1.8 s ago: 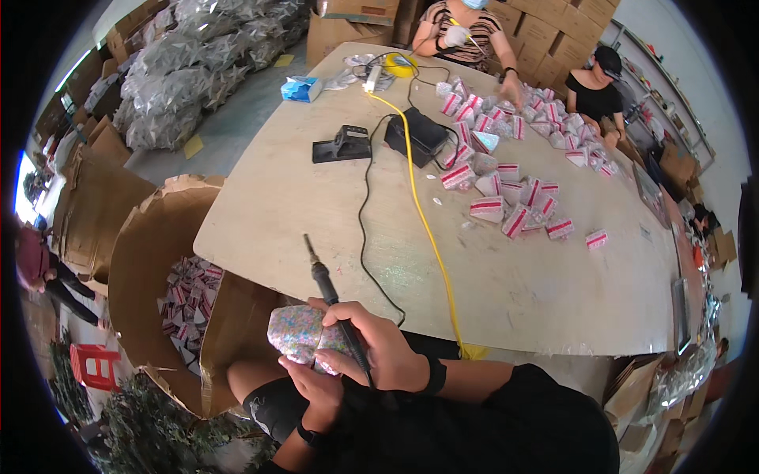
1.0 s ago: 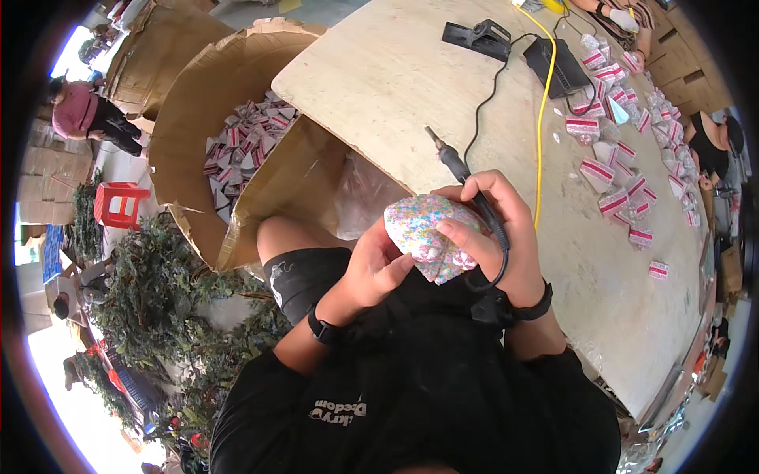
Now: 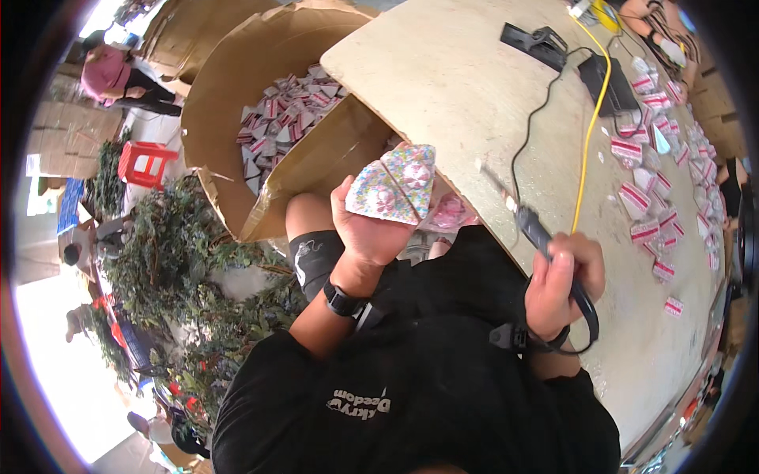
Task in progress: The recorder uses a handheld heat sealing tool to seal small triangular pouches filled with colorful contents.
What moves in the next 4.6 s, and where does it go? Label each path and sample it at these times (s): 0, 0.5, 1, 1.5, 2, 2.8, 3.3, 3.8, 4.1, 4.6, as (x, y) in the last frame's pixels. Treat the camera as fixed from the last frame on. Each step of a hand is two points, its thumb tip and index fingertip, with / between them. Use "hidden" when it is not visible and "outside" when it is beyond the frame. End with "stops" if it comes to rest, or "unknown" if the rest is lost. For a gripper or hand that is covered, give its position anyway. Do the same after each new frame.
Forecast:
black heat sealing iron: (540, 237) (466, 268) (456, 273) (455, 272) (454, 275) (476, 255) (474, 256) (468, 254) (469, 249) (476, 239)
pair of colorful triangular pouches: (395, 186) (390, 190) (393, 192) (377, 187) (370, 190) (382, 190) (382, 195) (371, 197) (371, 196) (361, 188)
left hand: (344, 173)/(402, 146) (336, 184)/(386, 147) (340, 187)/(389, 148) (331, 195)/(370, 141) (332, 202)/(363, 139) (329, 183)/(383, 146) (323, 197)/(376, 145) (328, 214)/(363, 147) (326, 209)/(365, 144) (309, 190)/(360, 148)
right hand: (577, 261)/(554, 232) (465, 299)/(478, 258) (450, 293)/(467, 270) (449, 286)/(466, 267) (451, 289)/(466, 266) (475, 268)/(486, 241) (474, 267)/(484, 241) (463, 264)/(476, 238) (463, 262)/(476, 234) (467, 260)/(482, 224)

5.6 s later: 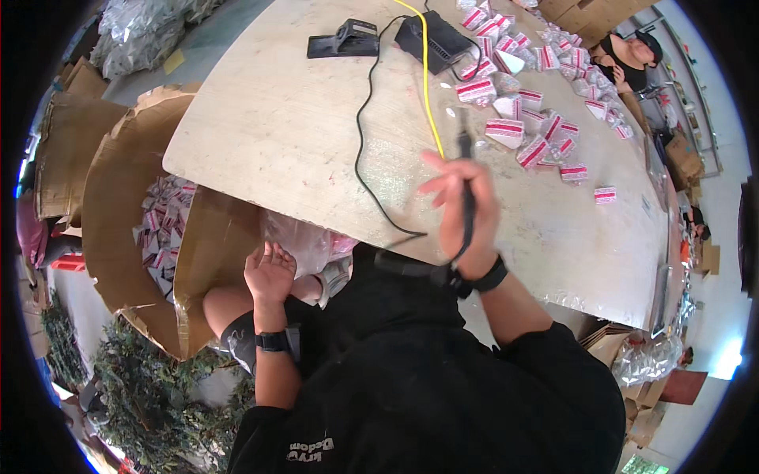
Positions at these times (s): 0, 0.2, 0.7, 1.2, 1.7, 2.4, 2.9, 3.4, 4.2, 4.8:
black heat sealing iron: (467, 172) (543, 132) (534, 121) (528, 131) (524, 134) (529, 135) (528, 143) (536, 148) (545, 176) (550, 203)
colorful pink-striped triangular pouch: (504, 133) (504, 133) (504, 133) (494, 128) (488, 132) (493, 133) (495, 135) (505, 140) (502, 150) (499, 158)
colorful pink-striped triangular pouch: (533, 152) hidden hidden hidden hidden hidden hidden hidden (552, 161) (535, 193)
left hand: (253, 248)/(263, 243) (252, 244)/(261, 238) (266, 240)/(276, 239) (273, 238)/(283, 238) (275, 236)/(286, 236) (273, 236)/(284, 235) (275, 236)/(285, 233) (281, 234)/(292, 231) (320, 181)/(321, 174) (490, 168)/(506, 141)
right hand: (446, 179)/(444, 167) (496, 141)/(521, 136) (499, 139)/(525, 117) (495, 144)/(520, 123) (490, 146)/(510, 127) (500, 144)/(515, 128) (499, 148)/(515, 133) (508, 152)/(525, 140) (511, 175)/(541, 160) (519, 199)/(539, 197)

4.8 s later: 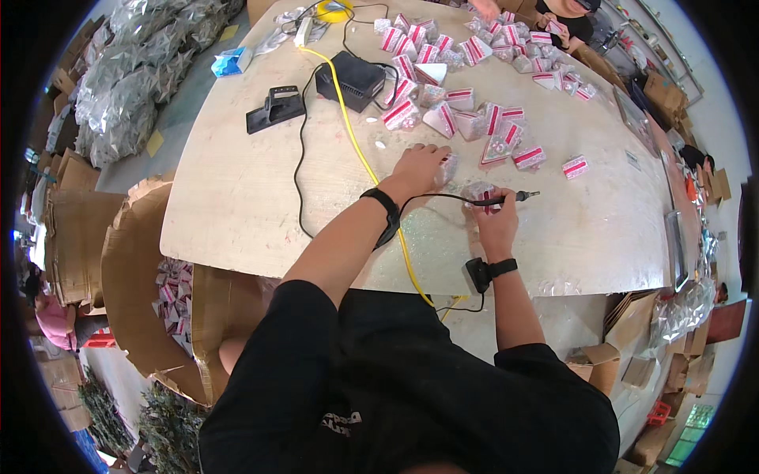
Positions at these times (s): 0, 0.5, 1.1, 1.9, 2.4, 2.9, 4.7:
black heat sealing iron: (510, 198) (388, 204) (278, 271) (443, 121) (317, 236) (301, 308) (275, 330)
colorful pink-striped triangular pouch: (445, 169) (288, 252) (232, 321) (225, 328) (214, 310) (210, 329) (203, 341)
colorful pink-striped triangular pouch: (483, 196) (355, 216) (251, 300) (239, 301) (224, 282) (221, 300) (218, 313)
left hand: (439, 182)/(448, 151) (253, 265)/(296, 213) (203, 332)/(219, 286) (198, 339)/(218, 282) (188, 330)/(207, 272) (187, 346)/(197, 293) (179, 370)/(193, 301)
right hand: (476, 204)/(496, 195) (373, 215)/(385, 192) (263, 297)/(265, 271) (473, 182)/(442, 87) (329, 243)/(332, 233) (310, 314)/(314, 295) (280, 334)/(281, 320)

